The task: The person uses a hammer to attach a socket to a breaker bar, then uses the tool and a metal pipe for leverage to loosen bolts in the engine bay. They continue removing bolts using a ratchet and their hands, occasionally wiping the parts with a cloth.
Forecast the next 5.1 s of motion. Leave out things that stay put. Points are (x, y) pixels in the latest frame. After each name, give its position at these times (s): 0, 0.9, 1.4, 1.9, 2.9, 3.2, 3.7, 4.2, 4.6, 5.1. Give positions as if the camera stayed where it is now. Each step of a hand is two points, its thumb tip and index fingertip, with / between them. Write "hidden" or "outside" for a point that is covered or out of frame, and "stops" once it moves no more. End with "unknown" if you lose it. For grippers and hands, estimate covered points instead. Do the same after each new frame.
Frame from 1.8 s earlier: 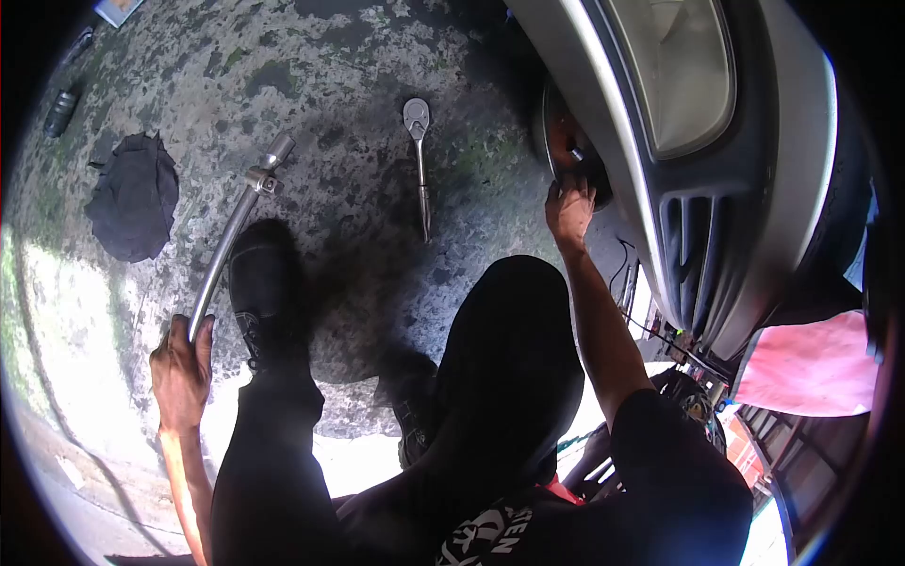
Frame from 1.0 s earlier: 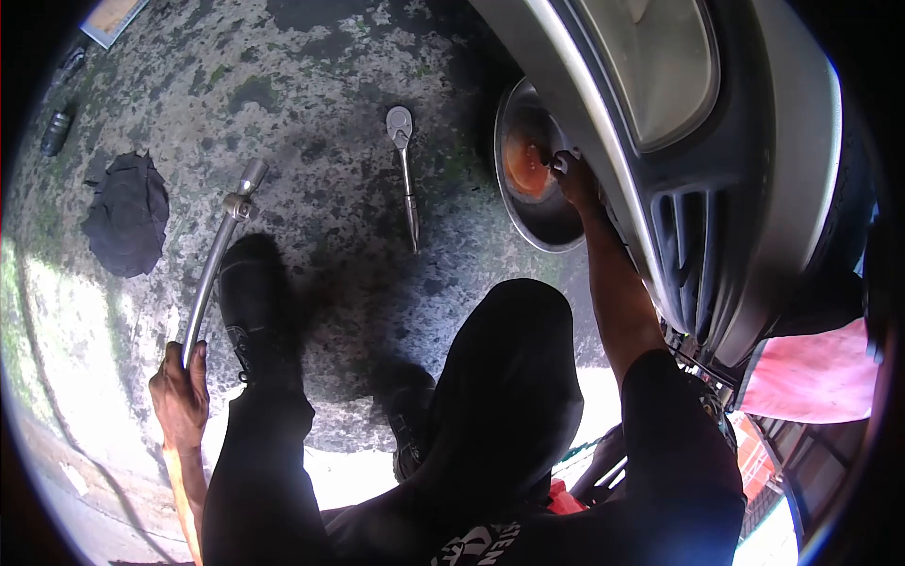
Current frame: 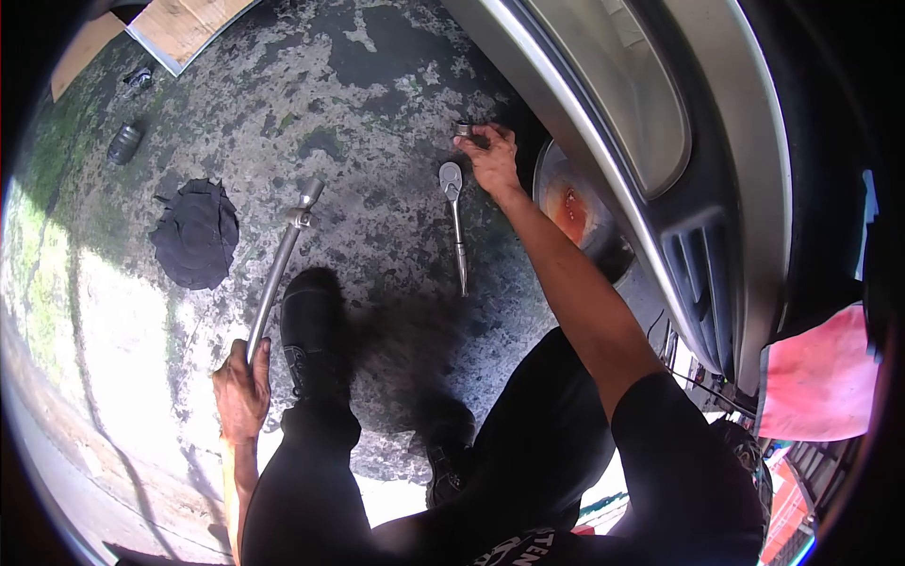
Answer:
steel sliding breaker bar: (281, 265) (90, 321) hidden hidden hidden hidden hidden hidden hidden hidden
small steel socket: (464, 132) (494, 156) (494, 156) (494, 156) hidden hidden hidden hidden hidden hidden
left hand: (261, 344)/(248, 358) (139, 479)/(144, 494) unknown
right hand: (453, 147)/(469, 132) (606, 371)/(605, 294) unknown

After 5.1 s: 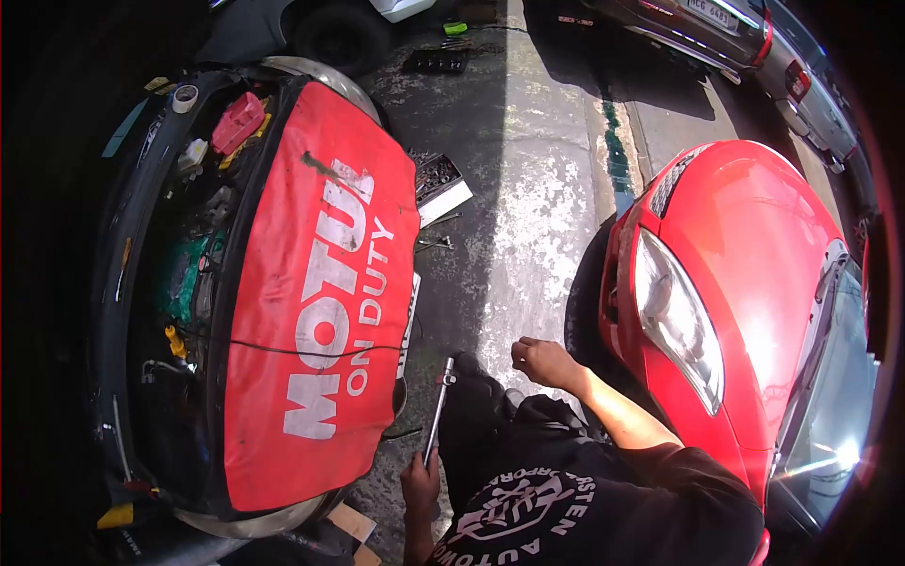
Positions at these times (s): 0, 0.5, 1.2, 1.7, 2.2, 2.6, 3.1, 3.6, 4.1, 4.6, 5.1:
steel sliding breaker bar: (437, 415) (430, 253) (439, 125) (448, 96) (448, 89) (445, 101) (434, 82) (462, 80) (474, 73) (476, 99) (504, 218)
ball-peen hammer: hidden hidden hidden hidden hidden hidden (231, 96) (231, 96) (232, 99) (252, 53) (307, 105)
left hand: (435, 452)/(428, 460) (426, 273)/(421, 289) (441, 125)/(437, 137) (456, 90)/(457, 95) (461, 87)/(463, 93) (468, 101)/(468, 110) (461, 73)/(470, 79) (497, 59)/(505, 64) (495, 55)/(509, 58) (498, 80)/(514, 84) (533, 189)/(551, 194)
right hand: (514, 366)/(520, 358) (510, 186)/(520, 187) (493, 75)/(498, 75) (471, 68)/(473, 69) (457, 64)/(460, 63) (436, 63)/(436, 64) (292, 47)/(289, 54) (238, 111)/(236, 106) (233, 104)/(236, 107) (253, 52)/(253, 60) (306, 81)/(303, 99)

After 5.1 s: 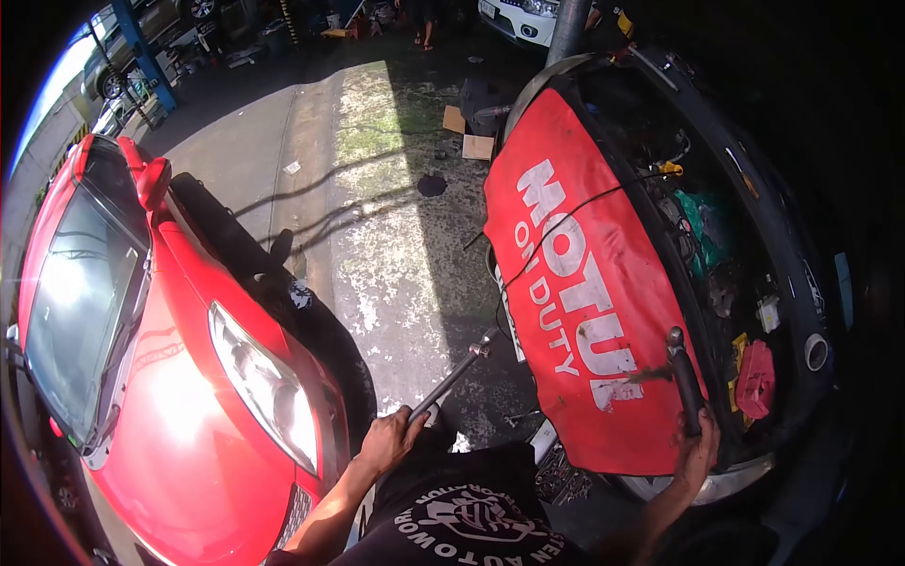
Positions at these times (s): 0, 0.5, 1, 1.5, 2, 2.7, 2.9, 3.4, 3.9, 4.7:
steel sliding breaker bar: (445, 382) (365, 220) (379, 64) (430, 48) (455, 118) (460, 163) (454, 163) (454, 163) (453, 163) (448, 152)
ball-peen hammer: (684, 379) (469, 248) (436, 145) hidden hidden hidden (460, 203) stops
steel socket extension bar: hidden (380, 238) (335, 107) (399, 77) (426, 137) hidden hidden hidden hidden hidden
left hand: (425, 419)/(407, 426) (355, 246)/(344, 258) (373, 75)/(367, 85) (426, 56)/(426, 54) (448, 126)/(445, 128) (455, 175)/(452, 175) (451, 176)/(448, 178) (450, 179)/(451, 180) (451, 178)/(450, 179) (443, 150)/(452, 162)
right hand: (707, 412)/(699, 401) (483, 242)/(480, 251) (437, 135)/(437, 143) (427, 117)/(428, 126) (455, 170)/(457, 178) (472, 146)/(466, 149) (464, 145)/(459, 148) (459, 143)/(452, 149) (454, 143)/(449, 151) (451, 139)/(447, 146)

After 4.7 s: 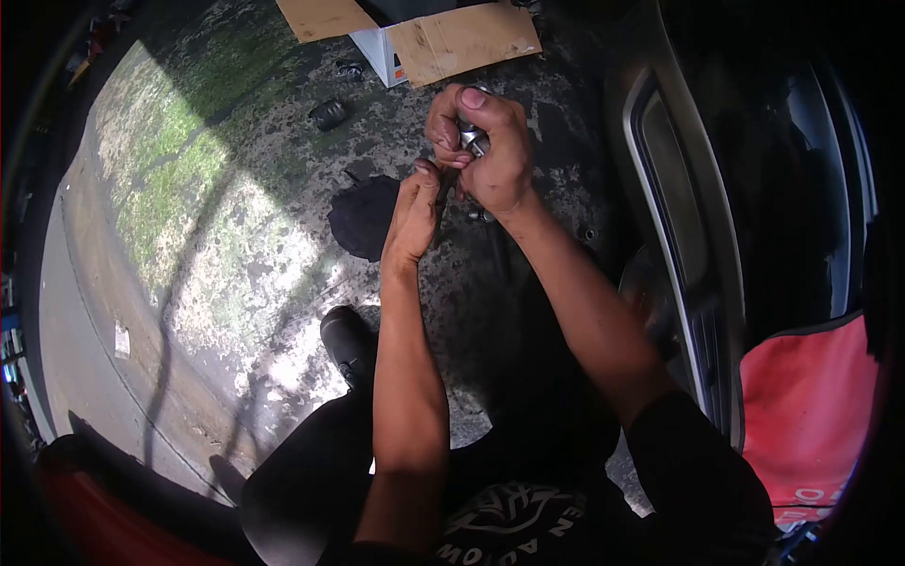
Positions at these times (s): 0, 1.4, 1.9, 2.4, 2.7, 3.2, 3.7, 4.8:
steel sliding breaker bar: (455, 160) (436, 159) (402, 174) (389, 172) (401, 166) (394, 166) (415, 173) (414, 173)
ball-peen hammer: (495, 243) (495, 243) (495, 243) (496, 220) (525, 129) (529, 78) (498, 12) (542, 17)
steel socket extension bar: hidden hidden (509, 224) (504, 226) (483, 231) (489, 236) hidden (468, 225)
left hand: (417, 155)/(461, 172) (429, 178)/(426, 162) (402, 163)/(427, 204) (383, 157)/(421, 205) (398, 158)/(424, 200) (406, 167)/(428, 199) (422, 172)/(435, 189) (424, 171)/(433, 194)
right hand: (471, 93)/(451, 141) (453, 119)/(441, 170) (486, 136)/(483, 134) (489, 224)/(496, 224) (506, 155)/(515, 147) (511, 126)/(506, 51) (508, 104)/(489, 12) (543, 115)/(530, 26)

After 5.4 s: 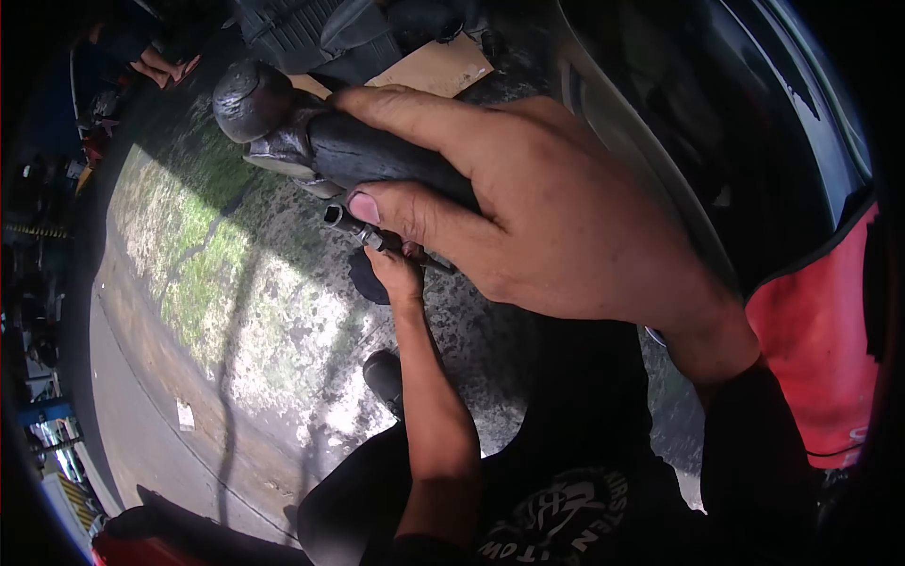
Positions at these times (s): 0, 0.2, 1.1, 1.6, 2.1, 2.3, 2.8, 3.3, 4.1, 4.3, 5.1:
steel sliding breaker bar: (379, 239) (361, 239) (395, 224) (378, 237) (395, 229) (399, 225) (374, 259) (357, 277) (355, 252) (361, 252) (385, 244)
ball-peen hammer: (353, 149) (354, 179) (297, 104) (344, 135) (358, 146) (314, 26) (444, 141) (493, 221) hidden hidden hidden
steel socket extension bar: (438, 266) (436, 267) (422, 271) (434, 269) (434, 266) (429, 266) (454, 258) (447, 222) (408, 206) (432, 206) (466, 222)
left hand: (390, 231)/(393, 231) (397, 232)/(390, 221) (390, 220)/(414, 234) (384, 227)/(410, 252) (400, 221)/(421, 244) (396, 217)/(422, 241) (365, 262)/(404, 273) (337, 284)/(370, 275) (368, 228)/(378, 212) (395, 227)/(400, 211) (434, 228)/(433, 209)
right hand: (387, 192)/(389, 129) (398, 231)/(385, 169) (343, 186)/(323, 75) (375, 187)/(362, 112) (390, 188)/(375, 111) (343, 164)/(330, 54) (455, 183)/(457, 133) (468, 242)/(462, 228) (424, 229)/(417, 208) (440, 223)/(431, 201) (458, 215)/(447, 195)

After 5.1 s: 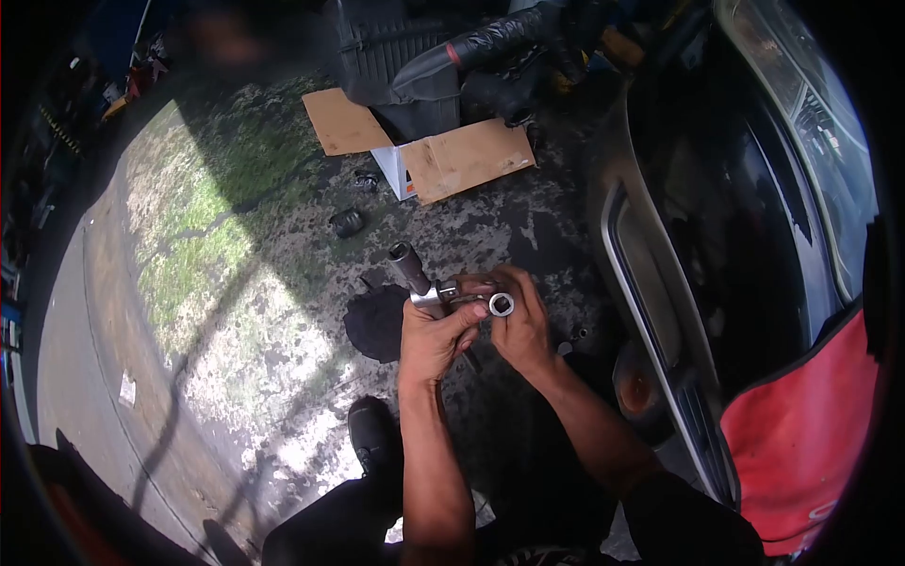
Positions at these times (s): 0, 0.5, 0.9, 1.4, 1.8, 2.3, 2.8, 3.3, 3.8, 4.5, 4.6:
steel sliding breaker bar: (431, 304) (388, 307) (396, 310) (399, 313) (396, 316) (397, 316) (397, 311) (400, 307) (299, 345) (336, 331) (338, 332)
steel socket extension bar: (501, 304) (496, 269) (471, 289) (462, 298) (467, 294) (467, 294) (461, 294) (464, 290) (478, 305) (474, 329) (475, 325)
left hand: (485, 303)/(484, 285) (343, 278)/(392, 259) (429, 288)/(436, 279) (435, 300)/(441, 288) (425, 299)/(434, 290) (424, 297)/(435, 289) (431, 285)/(438, 275) (437, 282)/(441, 273) (206, 374)/(261, 318) (246, 339)/(341, 335) (252, 336)/(341, 330)
right hand: (495, 296)/(492, 275) (479, 290)/(482, 282) (469, 293)/(469, 280) (476, 295)/(462, 271) (483, 293)/(463, 270) (487, 296)/(466, 271) (458, 310)/(461, 290) (456, 311)/(460, 298) (464, 316)/(459, 319) stops

